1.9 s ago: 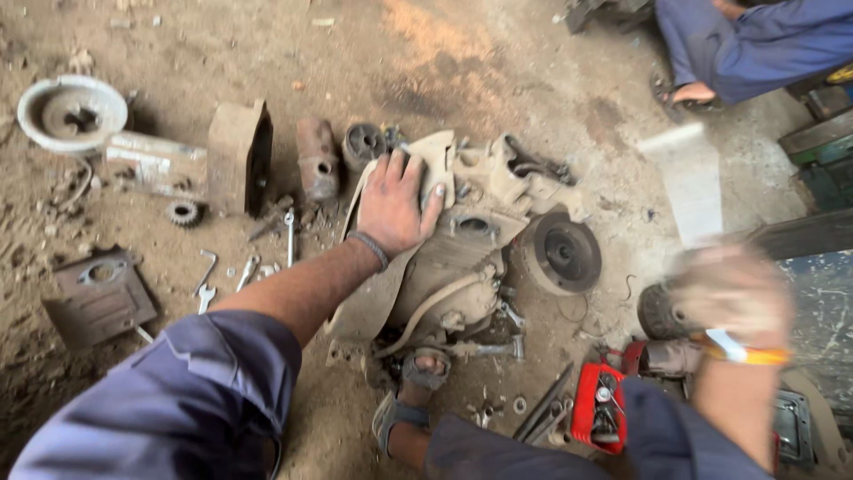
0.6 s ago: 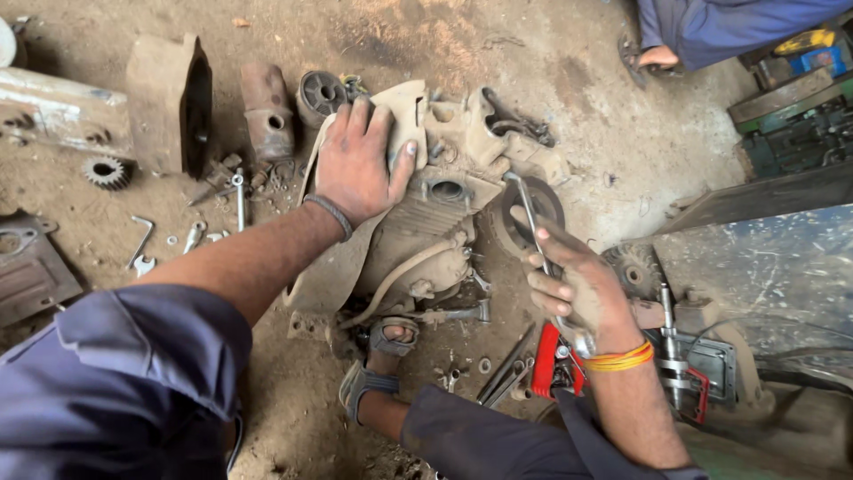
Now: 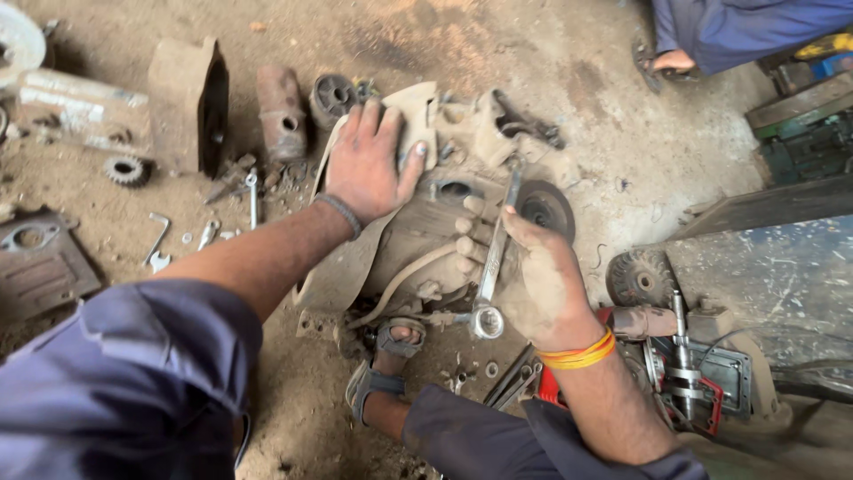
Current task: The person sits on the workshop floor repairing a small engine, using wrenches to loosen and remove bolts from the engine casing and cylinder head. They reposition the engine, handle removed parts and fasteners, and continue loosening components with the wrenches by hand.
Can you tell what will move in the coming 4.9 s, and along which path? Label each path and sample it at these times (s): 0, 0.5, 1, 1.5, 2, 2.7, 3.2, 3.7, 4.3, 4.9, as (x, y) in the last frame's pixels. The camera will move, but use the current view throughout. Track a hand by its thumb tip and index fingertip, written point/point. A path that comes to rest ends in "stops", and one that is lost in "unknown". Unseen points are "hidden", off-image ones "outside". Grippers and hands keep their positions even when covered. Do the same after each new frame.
long silver ring wrench: (498, 248) (583, 236) (585, 232) (624, 221) (521, 263) (488, 229) (530, 251) (607, 232) (594, 200) (559, 247)
right hand: (515, 218)/(480, 210) (584, 243)/(570, 246) (591, 224)/(572, 233) (644, 214)/(620, 225) (538, 242)/(515, 232) (510, 211)/(488, 205) (533, 216)/(507, 210) (689, 227)/(675, 222) (587, 182)/(598, 209) (565, 238)/(548, 243)

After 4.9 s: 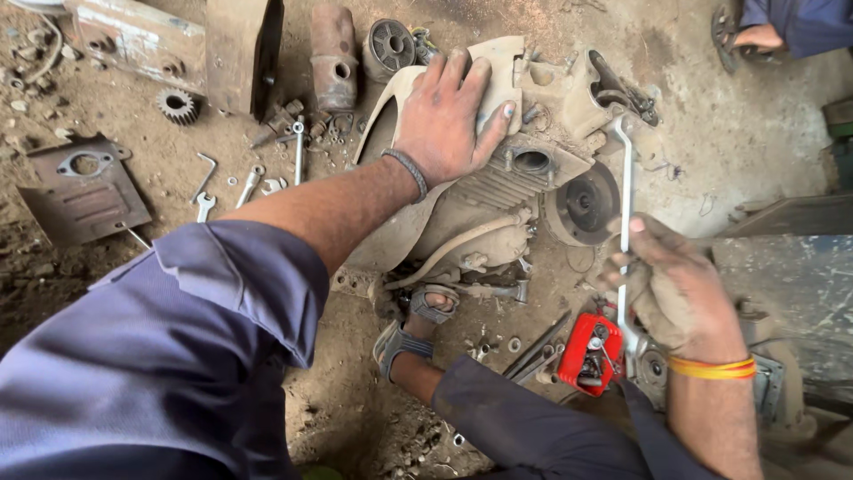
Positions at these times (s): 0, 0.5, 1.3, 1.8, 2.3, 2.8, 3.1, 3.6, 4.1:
long silver ring wrench: (625, 233) (570, 218) (587, 200) (522, 159) (468, 141) (605, 228) (561, 213) (470, 159) (559, 206)
dusty small engine: (482, 187) (485, 187) (485, 187) (469, 186) (463, 180) (473, 176) (483, 186) (480, 188) (470, 172)
left hand: (504, 112)/(481, 62) (501, 111)/(476, 66) (500, 105)/(484, 61) (496, 171)/(477, 171) (454, 147)/(432, 158) (626, 219)/(618, 239) (549, 230)/(558, 245) (463, 173)/(457, 189) (540, 208)/(550, 212)
right hand: (635, 225)/(613, 227) (595, 182)/(577, 185) (620, 195)/(595, 186) (647, 145)/(649, 143) (558, 122)/(597, 75) (569, 123)/(581, 60) (587, 116)/(588, 61) (555, 118)/(589, 66) (552, 116)/(580, 64)

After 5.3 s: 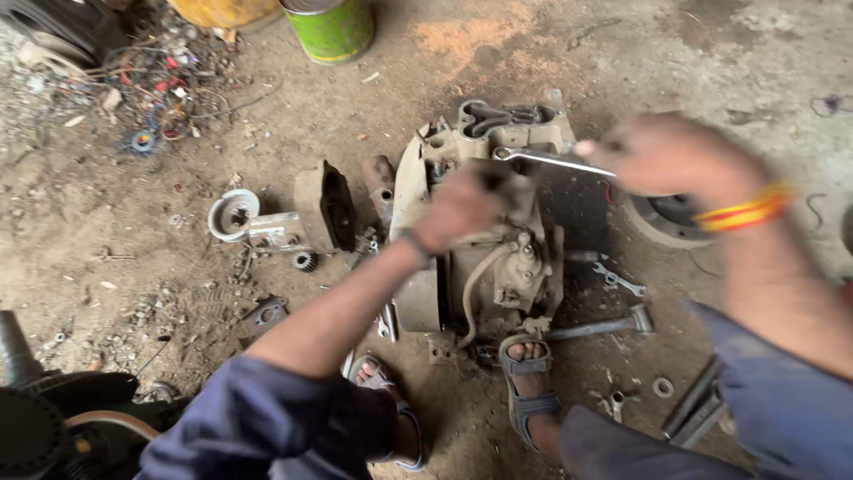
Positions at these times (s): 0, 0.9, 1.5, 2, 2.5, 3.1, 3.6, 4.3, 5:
long silver ring wrench: (593, 168) (442, 189) (420, 177) (592, 186) (431, 173) (472, 237) (424, 193) (470, 229) (609, 206)
left hand: (522, 185)/(525, 196) (443, 183)/(437, 197) (431, 178)/(427, 189) (572, 167)/(593, 174) (437, 164)/(430, 194) (498, 217)/(503, 234) (437, 191)/(434, 211) (487, 221)/(494, 231) (425, 121)/(399, 128)
right hand: (592, 152)/(630, 173) (518, 141)/(557, 79) (496, 155)/(532, 91) (509, 148)/(516, 90) (508, 136)/(519, 98) (495, 156)/(521, 101) (498, 156)/(518, 103) (497, 157)/(521, 104) (547, 204)/(600, 198)

